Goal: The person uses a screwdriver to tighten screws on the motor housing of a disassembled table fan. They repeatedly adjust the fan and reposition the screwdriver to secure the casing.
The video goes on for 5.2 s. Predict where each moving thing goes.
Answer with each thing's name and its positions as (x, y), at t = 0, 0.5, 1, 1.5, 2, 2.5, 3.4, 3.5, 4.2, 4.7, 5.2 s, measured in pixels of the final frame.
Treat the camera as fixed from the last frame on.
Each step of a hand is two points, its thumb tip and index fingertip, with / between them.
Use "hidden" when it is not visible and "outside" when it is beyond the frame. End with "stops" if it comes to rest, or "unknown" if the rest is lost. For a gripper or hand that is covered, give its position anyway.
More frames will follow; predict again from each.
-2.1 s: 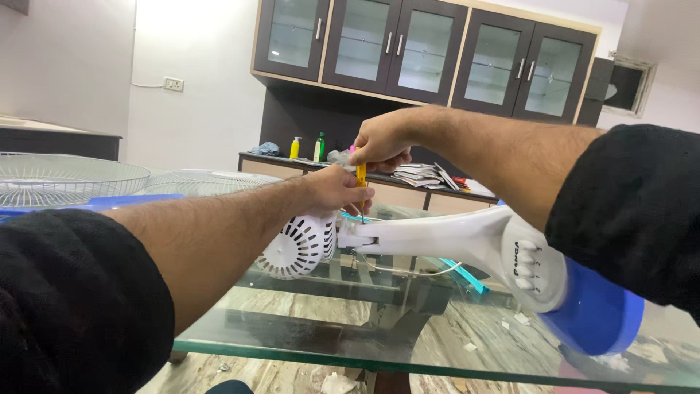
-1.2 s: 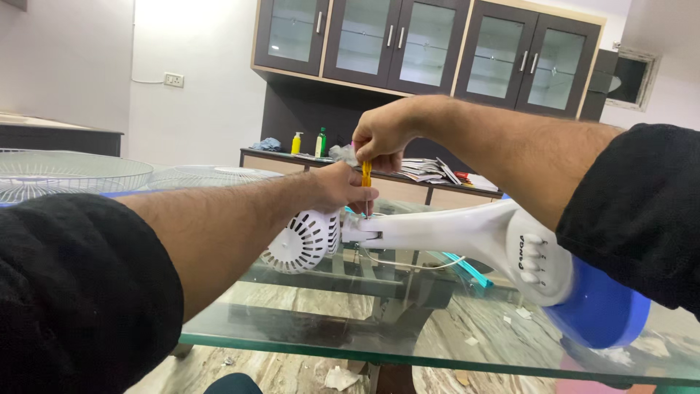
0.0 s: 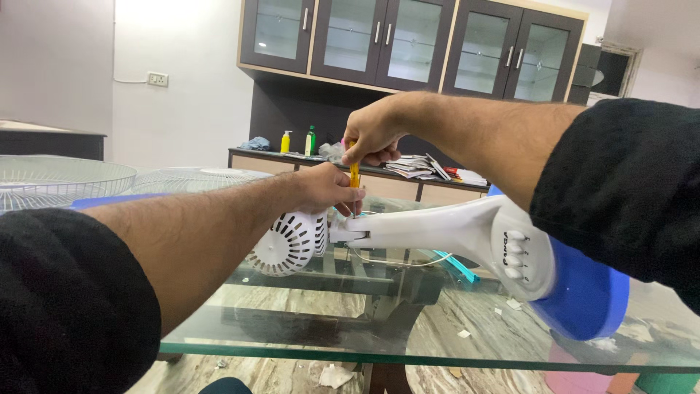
right hand: (345, 160)/(367, 164) (338, 161)/(349, 168) (338, 157)/(351, 161) (340, 160)/(348, 160) (345, 155)/(372, 165) (339, 152)/(370, 157) (332, 159)/(343, 162) (335, 160)/(353, 164) (349, 159)/(373, 167) (349, 161)/(365, 167) (345, 152)/(352, 163)

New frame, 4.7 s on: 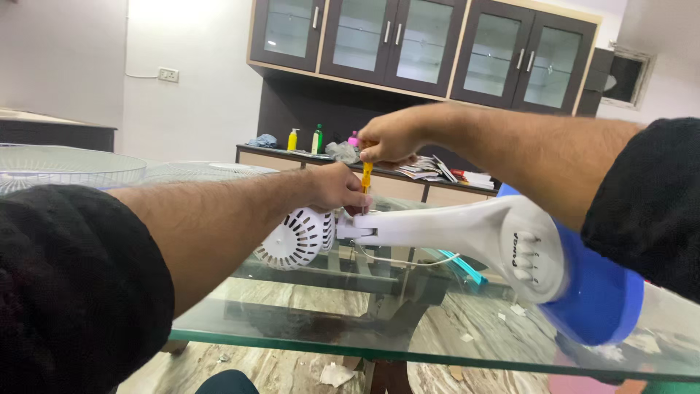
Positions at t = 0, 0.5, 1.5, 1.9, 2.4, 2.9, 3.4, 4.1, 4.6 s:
left hand: (370, 203)/(364, 213) (370, 199)/(362, 212) (371, 186)/(355, 196) (368, 175)/(358, 187) (375, 179)/(364, 188) (369, 175)/(357, 184) (368, 175)/(363, 184) (396, 130)/(359, 146) (379, 150)/(360, 153)
right hand: (359, 158)/(374, 164) (355, 148)/(362, 160) (339, 153)/(364, 162) (343, 141)/(363, 170) (354, 144)/(361, 172) (350, 141)/(362, 154) (363, 167)/(360, 181) (363, 164)/(363, 187) (361, 167)/(365, 193)

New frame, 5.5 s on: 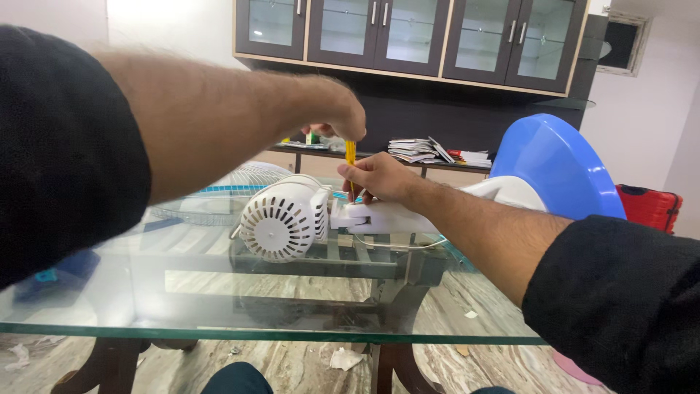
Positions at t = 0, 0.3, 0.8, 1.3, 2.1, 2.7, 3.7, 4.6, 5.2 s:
left hand: (352, 134)/(327, 142) (349, 137)/(335, 144) (371, 139)/(346, 144) (374, 137)/(342, 137) (364, 137)/(337, 145) (369, 133)/(336, 144) (338, 117)/(334, 119) (366, 144)/(344, 138) (369, 134)/(344, 145)
right hand: (339, 164)/(348, 194) (339, 164)/(348, 194) (345, 160)/(341, 178) (345, 163)/(352, 188) (344, 158)/(346, 189) (344, 157)/(347, 191) (341, 158)/(343, 195) (340, 164)/(346, 198) (340, 165)/(349, 202)

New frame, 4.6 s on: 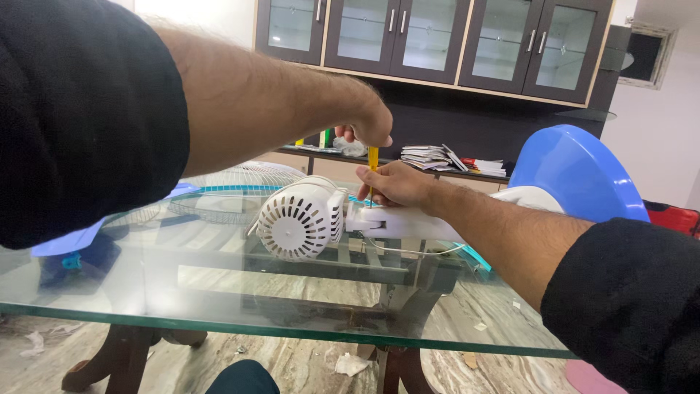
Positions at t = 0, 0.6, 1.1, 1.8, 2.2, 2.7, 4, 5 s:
left hand: (389, 147)/(366, 141) (390, 139)/(365, 148) (390, 151)/(368, 149) (391, 148)/(370, 146) (381, 134)/(364, 142) (378, 133)/(361, 143) (392, 146)/(373, 141) (357, 204)/(331, 207)
right hand: (360, 166)/(364, 201) (361, 168)/(367, 205) (358, 170)/(364, 204) (370, 155)/(364, 174) (369, 156)/(367, 178) (370, 159)/(367, 180) (364, 171)/(381, 186) (370, 179)/(385, 189)

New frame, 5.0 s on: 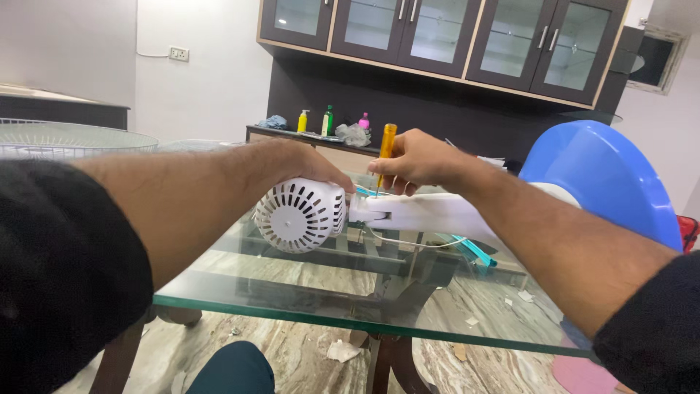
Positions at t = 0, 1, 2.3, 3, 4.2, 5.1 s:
left hand: (355, 191)/(329, 193) (345, 183)/(299, 133) (382, 149)/(370, 154) (384, 148)/(374, 158) (388, 150)/(374, 164) (387, 159)/(379, 176)
right hand: (370, 166)/(384, 177) (369, 161)/(392, 170) (385, 162)/(388, 174) (375, 130)/(382, 134) (359, 132)/(375, 140) (371, 130)/(402, 144)

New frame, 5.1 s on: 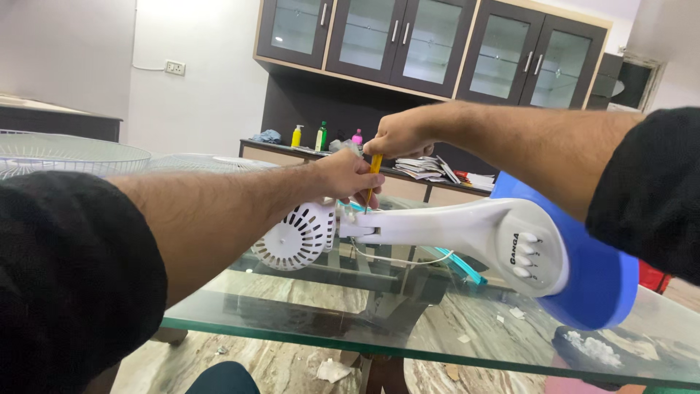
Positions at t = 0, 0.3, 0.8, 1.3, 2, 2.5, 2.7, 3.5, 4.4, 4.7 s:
right hand: (367, 150)/(397, 164) (369, 149)/(388, 159) (371, 150)/(406, 162) (366, 151)/(384, 160) (352, 150)/(378, 159) (357, 151)/(381, 157) (361, 151)/(391, 160) (366, 151)/(390, 158) (356, 152)/(390, 167) (359, 156)/(385, 162)

